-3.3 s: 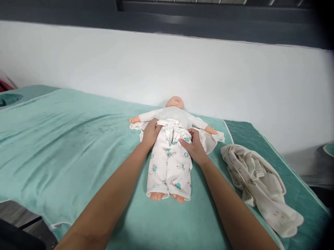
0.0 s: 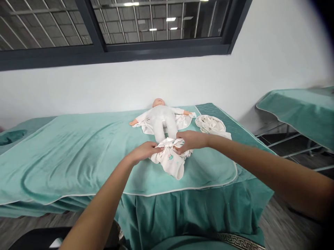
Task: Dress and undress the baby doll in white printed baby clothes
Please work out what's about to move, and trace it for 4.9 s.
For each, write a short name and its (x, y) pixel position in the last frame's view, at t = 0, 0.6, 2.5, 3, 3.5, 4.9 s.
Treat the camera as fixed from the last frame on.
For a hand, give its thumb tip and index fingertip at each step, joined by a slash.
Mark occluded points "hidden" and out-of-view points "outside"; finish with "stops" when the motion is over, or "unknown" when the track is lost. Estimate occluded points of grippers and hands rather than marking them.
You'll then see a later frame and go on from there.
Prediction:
baby doll: (162, 118) (162, 118) (160, 118) (125, 114) (111, 120) (116, 121)
white pants with teal print: (171, 156) (178, 130) hidden hidden hidden hidden
white shirt with teal print: (182, 121) (182, 121) (182, 121) (182, 121) (182, 121) (166, 136)
left hand: (165, 149)/(157, 153) (158, 99)/(145, 101) (156, 117)/(159, 119) (119, 114)/(125, 120) (106, 120)/(112, 128) (154, 112)/(155, 104)
right hand: (178, 153)/(180, 144) (160, 96)/(170, 103) (156, 105)/(163, 105) (131, 104)/(138, 104) (120, 110)/(129, 108) (183, 125)/(179, 118)

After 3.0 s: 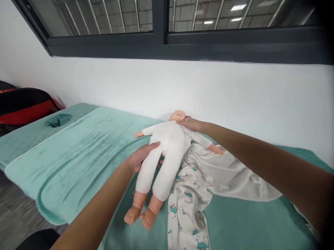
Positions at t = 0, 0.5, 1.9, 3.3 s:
baby doll: (170, 142) (146, 138) (153, 148) (153, 148)
white shirt with teal print: (204, 182) (204, 182) outside hidden
left hand: (162, 142)/(166, 149) (140, 139)/(144, 147) outside unknown
right hand: (177, 121)/(183, 119) (158, 121)/(168, 118) outside (249, 242)/(235, 221)

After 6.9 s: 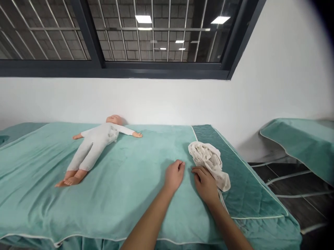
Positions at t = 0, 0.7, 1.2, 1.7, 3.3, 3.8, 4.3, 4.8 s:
cream wrap shirt: (204, 155) (204, 155) (199, 156) (179, 166) (161, 172) (158, 171) (154, 161) (170, 156)
cream printed pants: (220, 177) (220, 177) (220, 177) (193, 168) (212, 168) (204, 170) stops
left hand: (184, 164)/(184, 169) (192, 143)/(191, 144) (187, 148)/(188, 151) (159, 157)/(161, 162) (139, 158)/(141, 161) (141, 158)/(142, 158) (146, 135)/(146, 137) (132, 137)/(135, 138)
right hand: (197, 175)/(192, 174) (196, 175)/(191, 173) (198, 170)/(193, 166) (165, 170)/(167, 158) (209, 163)/(210, 160) (192, 171)/(187, 158) (140, 148)/(147, 139) (191, 137)/(187, 138)

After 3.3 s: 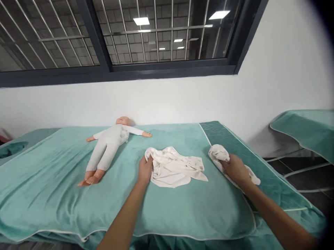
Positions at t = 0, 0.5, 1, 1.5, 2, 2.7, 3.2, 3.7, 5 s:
cream wrap shirt: (173, 168) (172, 168) (169, 160) (183, 155) (178, 162) (172, 156) (172, 155) stops
left hand: (153, 154)/(154, 157) (156, 154)/(155, 155) (166, 129)/(166, 132) (150, 133)/(152, 134) (150, 145)/(143, 149) (149, 137)/(144, 137) (162, 153)/(163, 147) (161, 142)/(156, 136) (167, 154)/(162, 149)
right hand: (222, 157)/(223, 155) (207, 165)/(200, 153) (159, 142)/(163, 134) (208, 131)/(203, 132) (200, 138)/(201, 139) (189, 135)/(186, 135) (170, 151)/(172, 145) (174, 143)/(177, 135) (175, 147)/(179, 141)

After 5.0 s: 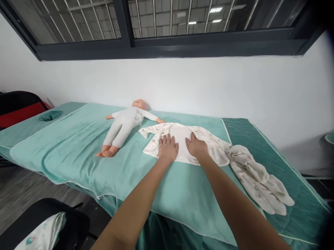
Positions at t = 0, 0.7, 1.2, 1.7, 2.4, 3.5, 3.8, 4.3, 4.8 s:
left hand: (178, 143)/(174, 137) (145, 142)/(139, 136) (141, 135)/(145, 128) (147, 134)/(150, 130) (146, 133)/(147, 130) (156, 146)/(158, 143) (145, 142)/(142, 137) (156, 147)/(159, 144) (156, 147)/(159, 145)
right hand: (187, 138)/(193, 132) (186, 185)/(187, 167) (186, 184)/(187, 168) (186, 184)/(187, 168) (187, 183)/(188, 169) (166, 130)/(168, 127) (162, 129)/(161, 122) (163, 136)/(161, 132) (189, 141)/(187, 136)

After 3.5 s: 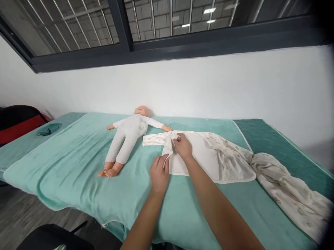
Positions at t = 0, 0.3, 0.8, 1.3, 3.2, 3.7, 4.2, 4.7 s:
cream wrap shirt: (201, 156) (198, 155) (197, 155) (193, 154) (197, 155) (196, 155) (198, 157) (198, 157)
cream printed pants: (290, 193) (290, 193) (290, 193) (290, 193) (332, 211) (327, 212) stops
left hand: (167, 160)/(169, 155) (154, 156)/(150, 151) (167, 161)/(170, 157) stops
right hand: (175, 140)/(176, 135) (172, 140)/(169, 130) (173, 147)/(169, 141) (204, 152)/(200, 145) (261, 158)/(260, 157) (247, 163)/(248, 162) (229, 177)/(227, 177) (226, 177)/(230, 183)

